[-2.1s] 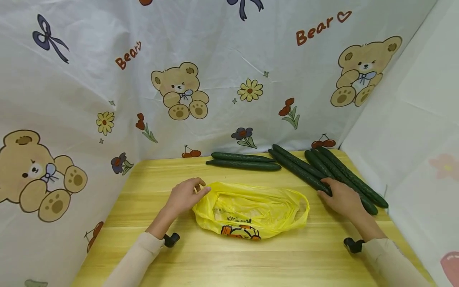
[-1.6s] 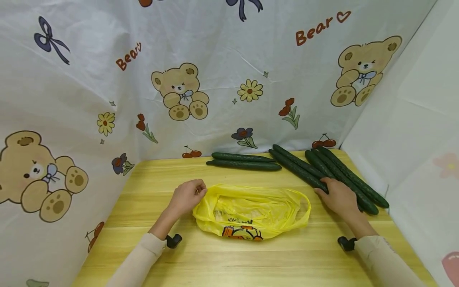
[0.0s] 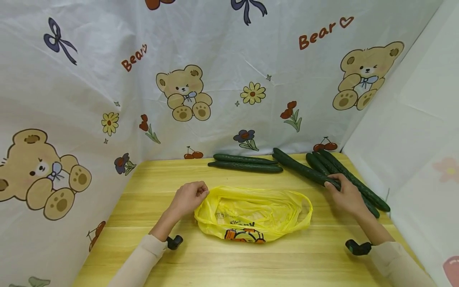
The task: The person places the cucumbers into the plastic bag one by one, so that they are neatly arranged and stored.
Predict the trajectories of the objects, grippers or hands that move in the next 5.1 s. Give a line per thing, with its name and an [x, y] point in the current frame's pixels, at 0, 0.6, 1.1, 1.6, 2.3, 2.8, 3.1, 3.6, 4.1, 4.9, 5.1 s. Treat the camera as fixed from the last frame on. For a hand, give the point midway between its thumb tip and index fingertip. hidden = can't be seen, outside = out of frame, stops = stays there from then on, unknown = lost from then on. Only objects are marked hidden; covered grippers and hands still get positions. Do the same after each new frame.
dark green cucumber: [306, 171] [311, 172] [304, 174] [290, 180] [266, 190] [259, 197] [259, 201] [259, 201] [247, 202] [245, 209] [245, 209]
left hand: [210, 194] [211, 194] [211, 190] [211, 191] [212, 190] [212, 189] [210, 186] [213, 183] [216, 187] [213, 190] [213, 191]
right hand: [332, 179] [339, 179] [335, 182] [320, 187] [297, 191] [285, 194] [285, 198] [285, 197] [271, 197] [272, 205] [271, 201]

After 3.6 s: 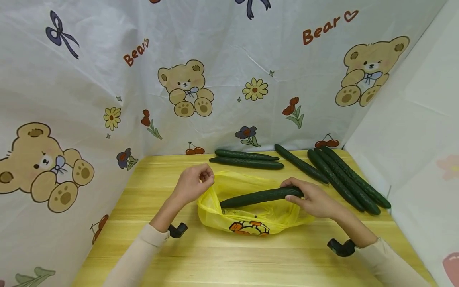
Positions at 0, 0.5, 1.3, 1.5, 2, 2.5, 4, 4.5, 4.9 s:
dark green cucumber: [260, 196] [248, 197] [246, 205] [246, 205] [249, 205] stops
right hand: [286, 193] [272, 192] [273, 200] [272, 197] [276, 192] [293, 182] [316, 172] [320, 166] [321, 162]

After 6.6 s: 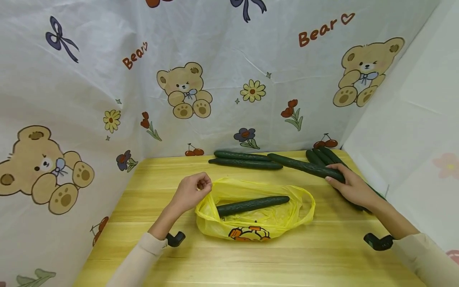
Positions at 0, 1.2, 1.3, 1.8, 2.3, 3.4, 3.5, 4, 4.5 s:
dark green cucumber: [306, 167] [273, 193] [269, 193] [245, 196] [237, 196] [240, 195] stops
right hand: [329, 172] [297, 193] [293, 193] [269, 194] [258, 192] [265, 191] [266, 191] [276, 186] [311, 181]

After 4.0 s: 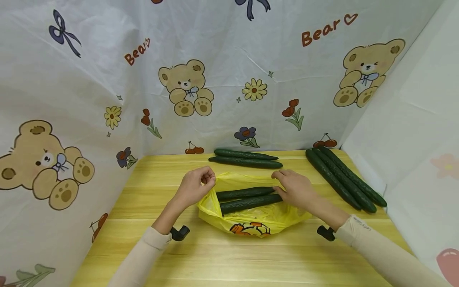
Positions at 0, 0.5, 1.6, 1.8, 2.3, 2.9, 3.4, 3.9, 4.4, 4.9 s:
dark green cucumber: [332, 179] [332, 179] [329, 178] [328, 178] [326, 177] [328, 173] [330, 167] [331, 169] [332, 171] [325, 175]
right hand: [277, 185] [311, 180] [347, 198] [346, 197] [343, 194] [347, 185] [348, 180] [353, 181] [353, 183] [348, 187]

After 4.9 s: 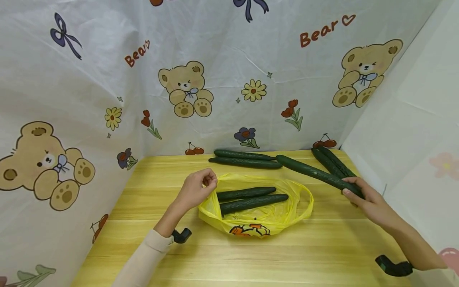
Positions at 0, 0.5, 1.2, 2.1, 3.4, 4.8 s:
dark green cucumber: [321, 175] [309, 180] [282, 194] [251, 191] [246, 195] [246, 195]
right hand: [347, 186] [339, 192] [311, 196] [277, 186] [269, 188] [320, 186]

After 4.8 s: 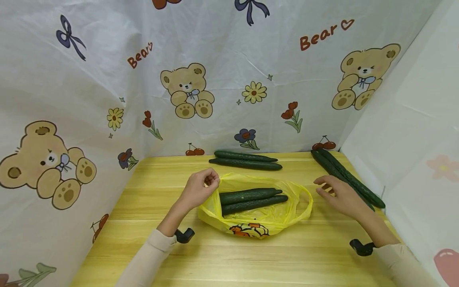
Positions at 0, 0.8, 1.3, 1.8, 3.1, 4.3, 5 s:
dark green cucumber: [339, 176] [341, 180] [342, 178] [345, 177] [343, 174] [333, 176] [323, 182]
right hand: [319, 187] [365, 200] [365, 199] [371, 189] [375, 188] [367, 189] [360, 194]

